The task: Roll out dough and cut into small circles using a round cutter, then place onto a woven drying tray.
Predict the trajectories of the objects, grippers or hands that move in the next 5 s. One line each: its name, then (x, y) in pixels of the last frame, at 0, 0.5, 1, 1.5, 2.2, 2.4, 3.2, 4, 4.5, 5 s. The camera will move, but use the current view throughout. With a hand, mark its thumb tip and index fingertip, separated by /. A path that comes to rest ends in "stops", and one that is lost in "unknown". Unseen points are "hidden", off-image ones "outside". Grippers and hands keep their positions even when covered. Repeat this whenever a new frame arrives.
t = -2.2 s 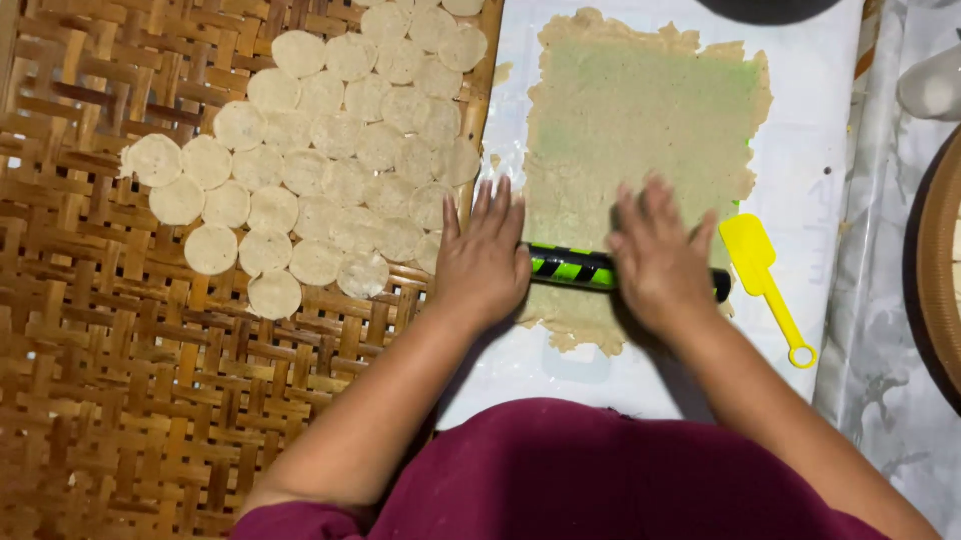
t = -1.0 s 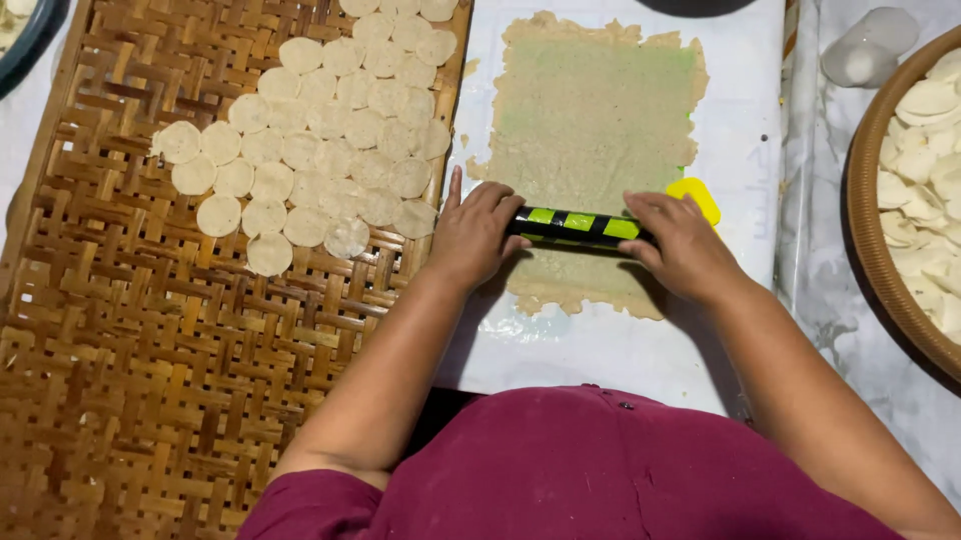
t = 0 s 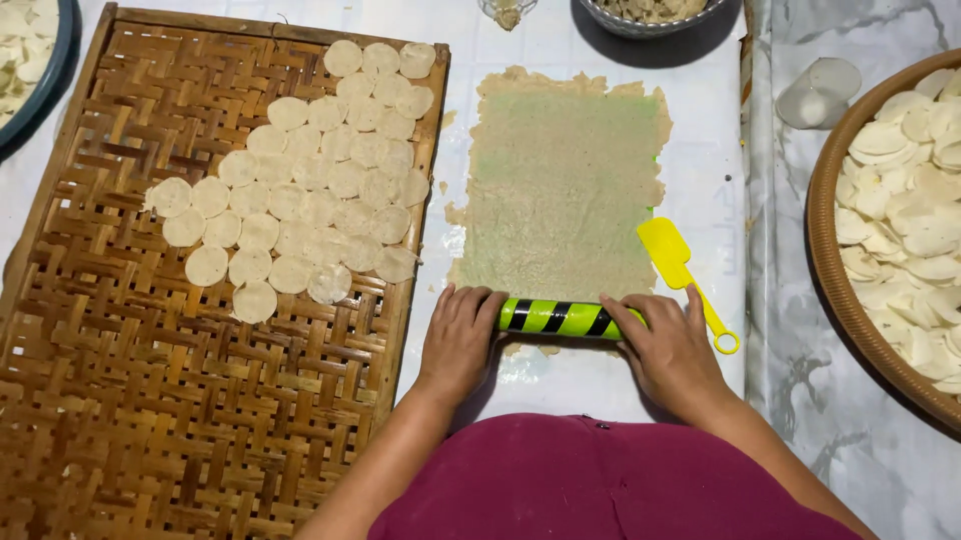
green and black striped rolling pin: (563, 318) (461, 151) (446, 163) (433, 144) stops
translucent plastic cup cutter: (817, 94) (817, 94) (804, 108) (661, 249) (618, 274) (618, 274) (607, 270) (601, 280) (616, 231) (613, 235)
yellow plastic spatula: (680, 274) (680, 274) (680, 274) (680, 274) (680, 274) (667, 244) (689, 259) stops
left hand: (510, 336)/(503, 291) (462, 227)/(432, 206) (451, 224)/(427, 189) (455, 239)/(429, 203) stops
right hand: (619, 344)/(604, 300) (726, 245)/(736, 219) (796, 115)/(803, 113) (658, 276)/(653, 270) (643, 279)/(647, 253) (667, 277)/(684, 254) (590, 240)/(602, 253) (587, 300)/(599, 263) (608, 236)/(625, 205) (601, 192)/(624, 201)

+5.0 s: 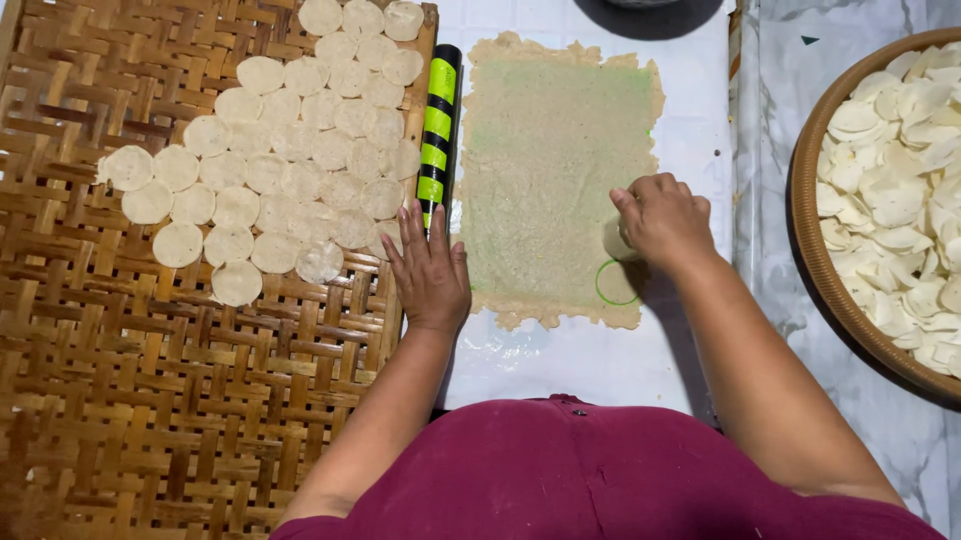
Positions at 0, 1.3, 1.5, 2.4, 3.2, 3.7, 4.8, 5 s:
translucent plastic cup cutter: (625, 235) (647, 194) (641, 186) (622, 184) (640, 133) (628, 138) (633, 85) (630, 83)
right hand: (614, 193)/(632, 199) (642, 193)/(665, 165) (635, 186)/(654, 160) (607, 169)/(633, 166) (631, 115)/(650, 109) (616, 119)/(637, 117) (626, 65)/(645, 66) (619, 65)/(643, 66)

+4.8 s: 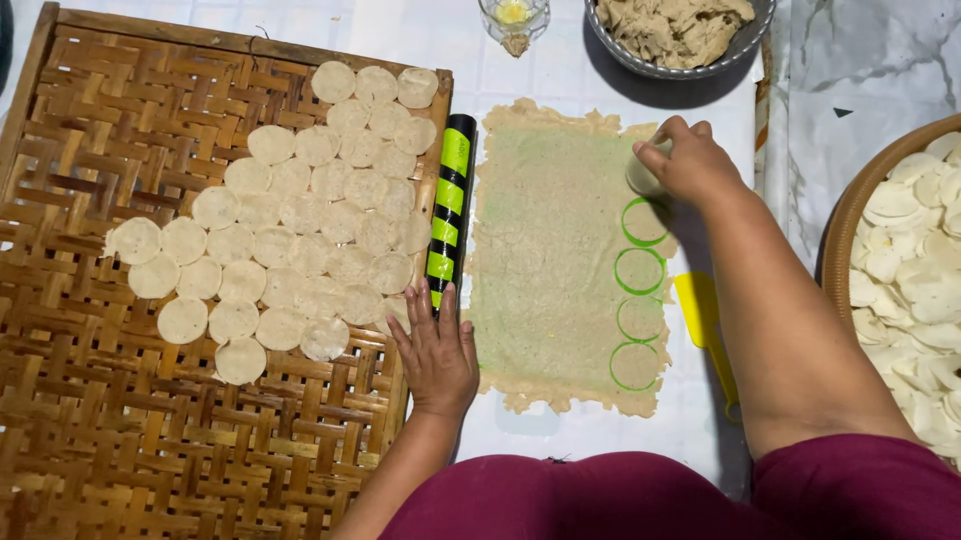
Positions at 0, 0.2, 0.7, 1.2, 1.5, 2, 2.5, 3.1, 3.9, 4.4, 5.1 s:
translucent plastic cup cutter: (649, 170) (646, 169) (641, 168) (615, 135) (605, 139) (601, 141) (613, 180) (599, 187) (605, 227) (595, 236) (604, 256)
right hand: (641, 148)/(662, 146) (635, 149)/(660, 147) (631, 150)/(656, 148) (608, 112)/(628, 110) (594, 118)/(621, 116) (592, 121)/(617, 120) (603, 152)/(623, 152) (584, 170)/(610, 163) (600, 205)/(616, 199) (577, 217)/(603, 211) (603, 248)/(616, 229)

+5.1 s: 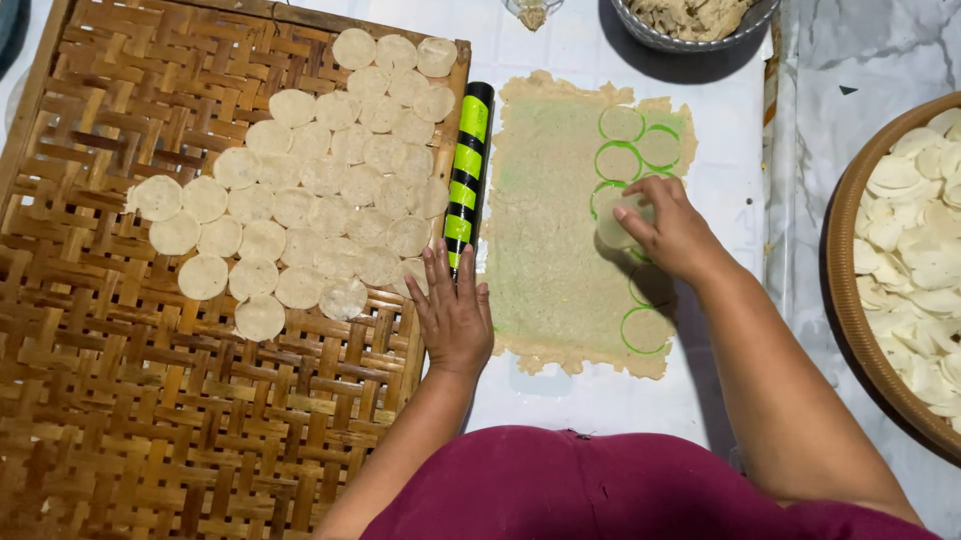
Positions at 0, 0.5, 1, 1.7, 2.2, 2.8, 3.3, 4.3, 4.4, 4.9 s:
translucent plastic cup cutter: (620, 220) (612, 247) (606, 246) (623, 296) (612, 300) (602, 297) (579, 324) (558, 313) (557, 313) (572, 274)
right hand: (620, 211)/(632, 195) (602, 246)/(618, 225) (590, 237)/(612, 224) (617, 302)/(630, 265) (599, 301)/(617, 277) (588, 297)/(607, 280) (571, 331)/(582, 297) (539, 316)/(557, 295) (542, 318)/(556, 296) (567, 288)/(572, 249)

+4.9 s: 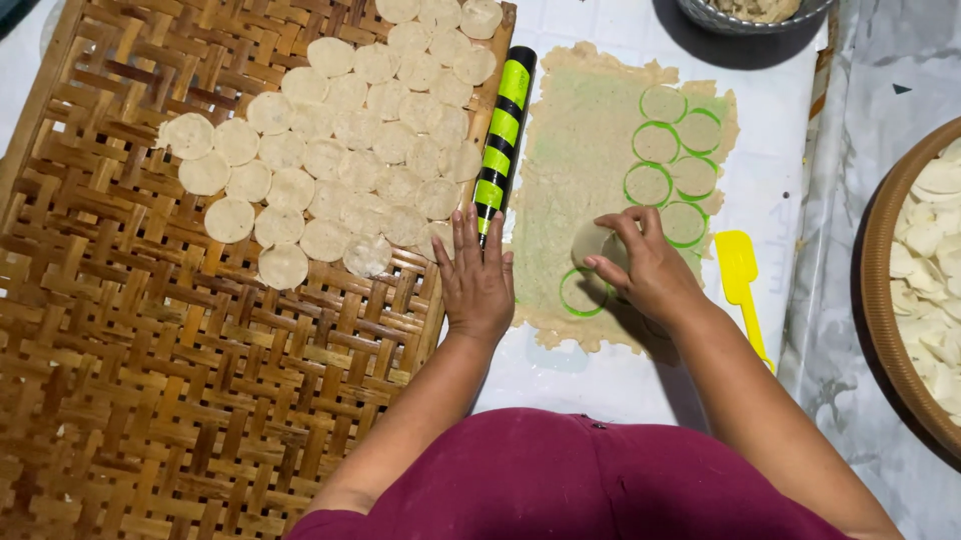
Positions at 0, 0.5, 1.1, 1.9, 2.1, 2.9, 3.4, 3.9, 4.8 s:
translucent plastic cup cutter: (599, 246) (580, 243) (586, 238) (588, 195) (588, 192) (617, 130) (600, 137) (596, 138) (613, 89)
right hand: (593, 260)/(601, 221) (564, 243)/(579, 222) (577, 232)/(582, 211) (574, 195)/(587, 175) (573, 193)/(588, 177) (606, 115)/(617, 100) (585, 134)/(600, 119) (584, 134)/(598, 120) (598, 81)/(612, 74)

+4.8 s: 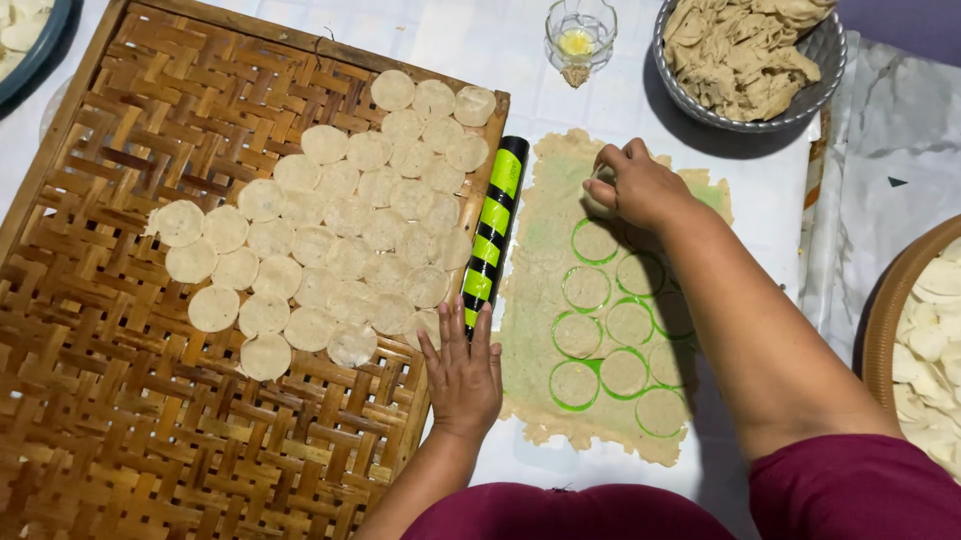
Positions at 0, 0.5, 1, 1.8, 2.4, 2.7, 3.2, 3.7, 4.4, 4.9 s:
translucent plastic cup cutter: (602, 189) (600, 187) (569, 162) (563, 162) (549, 208) (548, 209) (552, 215) (544, 255) (541, 254) (532, 301)
right hand: (586, 183)/(602, 173) (583, 184)/(601, 175) (551, 151)/(569, 138) (547, 157)/(564, 146) (533, 207)/(546, 192) (528, 204)/(549, 191) (539, 207)/(552, 192) (531, 256)/(542, 239) (527, 252)/(540, 234) (517, 303)/(529, 285)

